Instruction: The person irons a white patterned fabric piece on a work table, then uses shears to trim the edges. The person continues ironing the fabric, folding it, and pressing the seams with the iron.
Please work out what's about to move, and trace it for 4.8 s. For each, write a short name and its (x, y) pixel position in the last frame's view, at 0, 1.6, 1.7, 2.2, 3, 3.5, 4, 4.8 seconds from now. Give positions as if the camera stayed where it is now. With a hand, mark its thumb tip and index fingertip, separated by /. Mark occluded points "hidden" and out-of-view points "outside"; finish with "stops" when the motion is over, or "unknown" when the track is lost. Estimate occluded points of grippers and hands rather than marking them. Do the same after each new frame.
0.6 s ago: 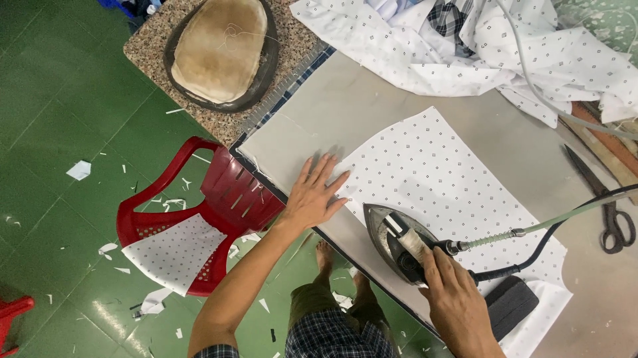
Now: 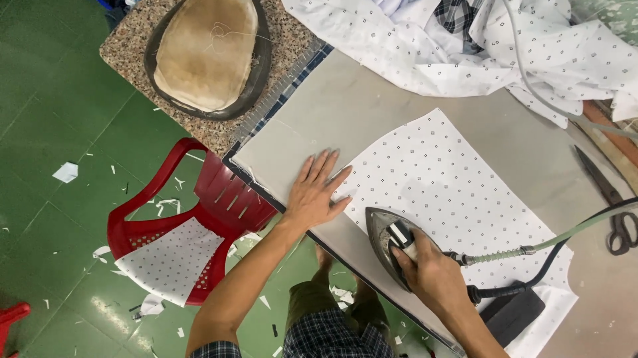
steam iron: (409, 251) (364, 203) (365, 210) (337, 191) (314, 173) (440, 160) (379, 154) (541, 163)
black rectangular pressing block: (511, 315) hidden (499, 268) (408, 249) (409, 238) (344, 168) (320, 197) (358, 152)
right hand: (396, 252)/(411, 231) (338, 202)/(354, 187) (336, 212)/(354, 198) (296, 192)/(321, 178) (273, 176)/(296, 157) (405, 159)/(433, 142) (355, 143)/(375, 138) (556, 155)/(588, 137)

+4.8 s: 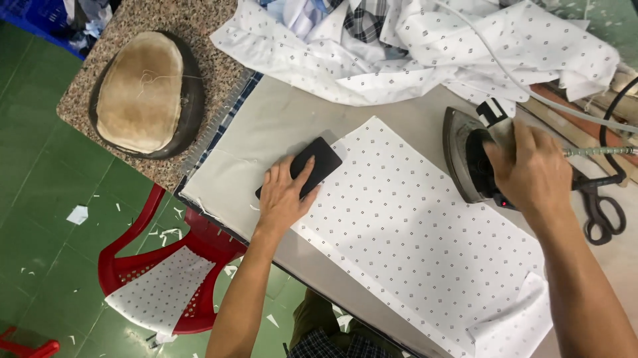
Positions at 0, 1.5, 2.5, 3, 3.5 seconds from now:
steam iron: (488, 159) (381, 286) outside (636, 348) (636, 348)
black rectangular pressing block: (301, 171) (290, 211) (388, 269) (412, 263) (300, 186)
black tailor's shears: (588, 194) (588, 194) (588, 194) (585, 185) (578, 244)
left hand: (319, 185)/(313, 158) (279, 226)/(316, 207) (379, 284)/(415, 262) (421, 280)/(430, 248) (306, 205)/(312, 171)
right hand: (488, 152)/(516, 129) (347, 298)/(369, 291) outside (602, 234)/(613, 207) (556, 277)/(579, 259)

